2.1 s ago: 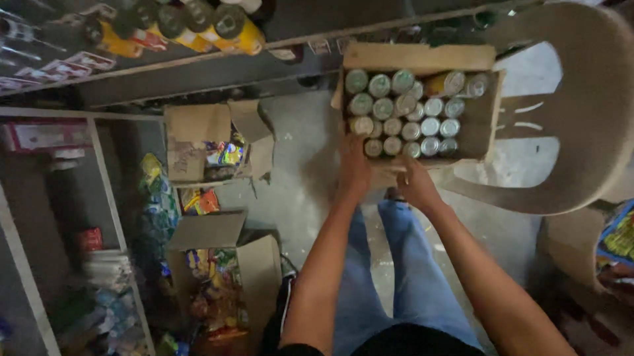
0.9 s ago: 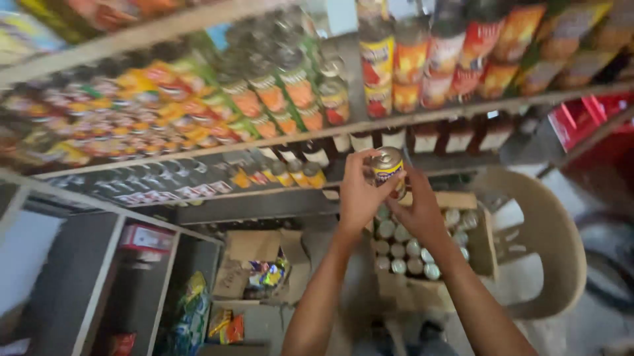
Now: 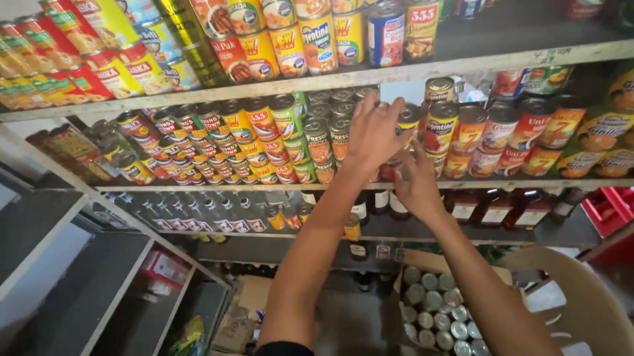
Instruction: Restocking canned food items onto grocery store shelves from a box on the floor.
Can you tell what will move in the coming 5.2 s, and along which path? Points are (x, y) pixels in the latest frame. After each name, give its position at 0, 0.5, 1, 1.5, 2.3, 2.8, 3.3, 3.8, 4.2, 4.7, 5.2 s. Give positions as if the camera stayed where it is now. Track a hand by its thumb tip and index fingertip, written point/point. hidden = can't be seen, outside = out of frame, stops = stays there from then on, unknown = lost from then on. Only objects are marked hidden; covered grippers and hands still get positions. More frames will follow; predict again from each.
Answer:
yellow Argentina meat can: (405, 124) (397, 122) (395, 122) (394, 123) (394, 121) (393, 121) (410, 109) stops
left hand: (411, 131)/(399, 99) (402, 130)/(391, 99) (402, 128)/(387, 101) (404, 128)/(386, 108) (401, 128)/(388, 106) (399, 131)/(390, 104) (407, 140)/(408, 114) (446, 197)/(449, 179) (457, 260)/(453, 241) (447, 315)/(446, 307) (455, 314)/(451, 304)
right hand: (396, 173)/(398, 143) (395, 174)/(392, 143) (395, 175)/(389, 151) (388, 180)/(386, 154) (389, 182)/(388, 150) (390, 182)/(404, 144) (407, 183)/(416, 151) (453, 196)/(457, 173) (477, 257)/(472, 243) (494, 328)/(491, 317) (463, 283)/(472, 261)

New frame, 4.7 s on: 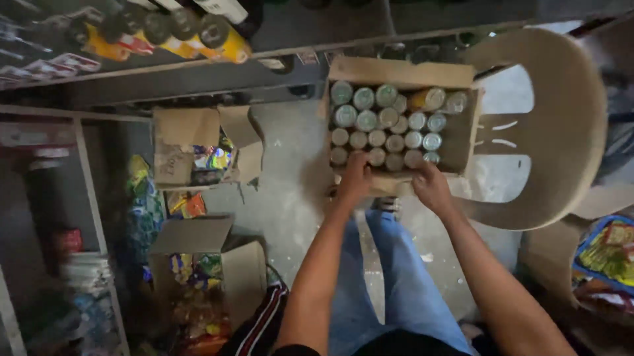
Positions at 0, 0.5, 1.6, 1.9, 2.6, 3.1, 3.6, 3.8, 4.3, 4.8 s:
white Master sardines can: hidden hidden (405, 218) (400, 252) hidden hidden hidden hidden hidden hidden
left hand: (367, 163)/(367, 155) (377, 160)/(374, 149) (386, 234)/(392, 177) (366, 308)/(376, 200) unknown
right hand: (412, 174)/(413, 162) (389, 127)/(405, 98) (452, 186)/(422, 175) (477, 237)/(428, 197) unknown

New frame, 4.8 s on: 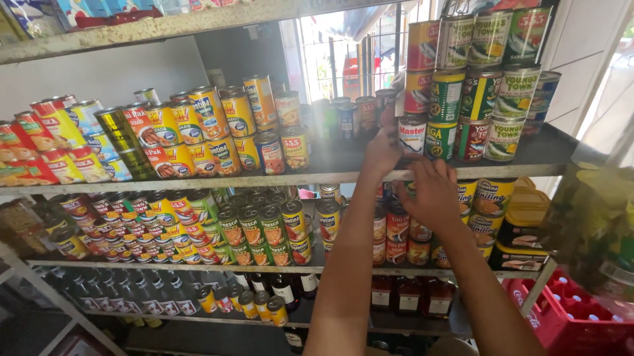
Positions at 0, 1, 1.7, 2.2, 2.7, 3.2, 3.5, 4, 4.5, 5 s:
yellow 555 Spanish-style sardines can: (295, 149) (295, 149) (295, 149) (295, 149) (289, 151) (346, 155) (348, 150) (352, 155) (353, 154) (324, 159)
left hand: (401, 144)/(395, 129) (383, 154)/(382, 132) (280, 193)/(283, 178) (272, 188)/(272, 169) (270, 184)/(268, 167) (294, 176)/(286, 163) (344, 158)/(329, 139) (357, 168)/(343, 155) (358, 177)/(349, 163) (255, 168)/(225, 145)
right hand: (396, 185)/(410, 169) (399, 189)/(414, 167) (302, 187)/(308, 173) (302, 171)/(317, 158) (284, 161)/(305, 142) (343, 167)/(366, 135) (345, 172)/(364, 156) (352, 178)/(365, 156) (362, 169)/(371, 138) (285, 169)/(276, 143)

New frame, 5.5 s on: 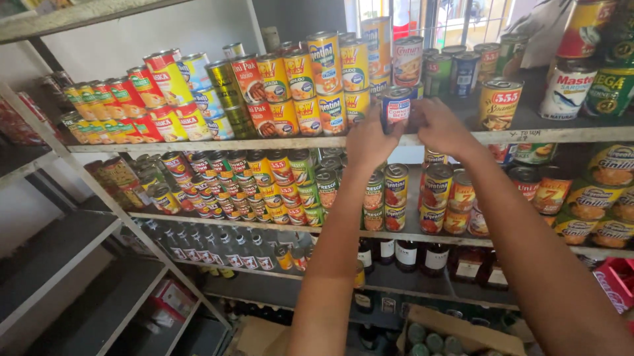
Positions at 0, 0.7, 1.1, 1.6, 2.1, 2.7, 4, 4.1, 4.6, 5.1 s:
yellow 555 Spanish-style sardines can: (499, 104) (499, 104) (499, 104) (499, 104) (540, 103) (527, 95) (488, 110) stops
blue Purefoods can: (397, 110) (416, 101) (477, 168) (484, 182) (616, 82) (557, 97) (525, 110) stops
left hand: (404, 124)/(383, 104) (429, 118)/(406, 91) (485, 195)/(471, 157) (492, 206)/(473, 159) (552, 111)/(513, 65) (543, 115)/(510, 71) (384, 138)/(377, 136) (383, 138)/(376, 142) (373, 141)/(372, 143) (376, 142)/(371, 136)
right hand: (425, 129)/(415, 104) (435, 122)/(439, 80) (488, 191)/(490, 158) (491, 205)/(497, 175) (619, 91)/outside (568, 108)/(592, 71) (407, 133)/(404, 129) (404, 131)/(402, 126) (353, 109)/(365, 86) (339, 102)/(357, 86)

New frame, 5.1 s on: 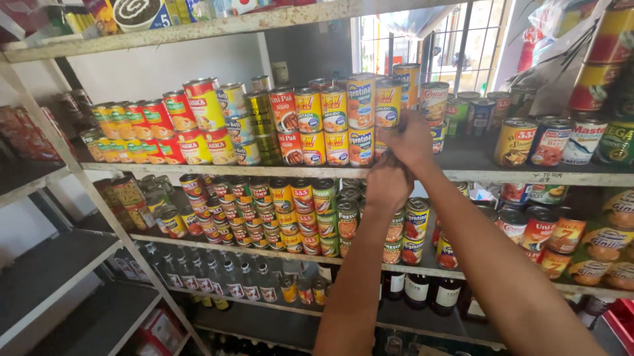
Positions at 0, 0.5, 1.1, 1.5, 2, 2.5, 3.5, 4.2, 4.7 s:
yellow Wow Ulam can: (387, 104) (395, 103) (409, 109) (433, 112) (449, 111) (454, 113) (493, 117) (470, 146) (473, 146)
yellow Wow Ulam can: (382, 144) (399, 149) (412, 144) (434, 150) (450, 150) (451, 152) (447, 147) (440, 143) (437, 142)
left hand: (408, 169)/(402, 164) (396, 153)/(390, 141) (421, 127)/(402, 122) (446, 127)/(430, 120) (460, 133)/(444, 130) (465, 142)/(452, 130) (463, 160)/(441, 121) (454, 145)/(428, 114) (455, 150)/(435, 116)
right hand: (377, 131)/(393, 118) (394, 133)/(406, 123) (407, 167)/(426, 152) (426, 169)/(444, 152) (445, 169)/(462, 159) (461, 156)/(466, 132) (487, 121)/(505, 98) (467, 158)/(486, 121) (474, 161)/(485, 126)

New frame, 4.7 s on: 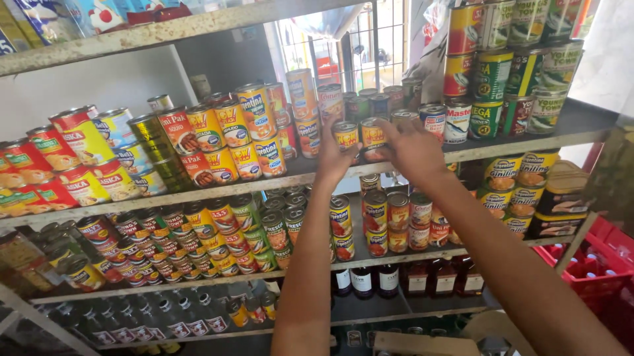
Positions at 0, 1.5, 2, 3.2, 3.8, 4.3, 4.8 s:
blue Purefoods can: (433, 123) (433, 123) (433, 123) (434, 125) (462, 102) (460, 84) (465, 83)
yellow Wow Ulam can: (346, 139) (368, 99) (369, 100) (366, 106) stops
left hand: (361, 145)/(336, 115) (386, 103)/(354, 82) (388, 106)/(359, 91) (439, 133)/(437, 98) (458, 90)/(452, 79) (453, 74)/(444, 66) (464, 76)/(454, 64)
right hand: (375, 154)/(377, 119) (387, 146)/(389, 131) (388, 148)/(390, 134) (442, 147)/(445, 143) (451, 126)/(472, 93) (486, 104)/(481, 88) (474, 140)/(465, 130)

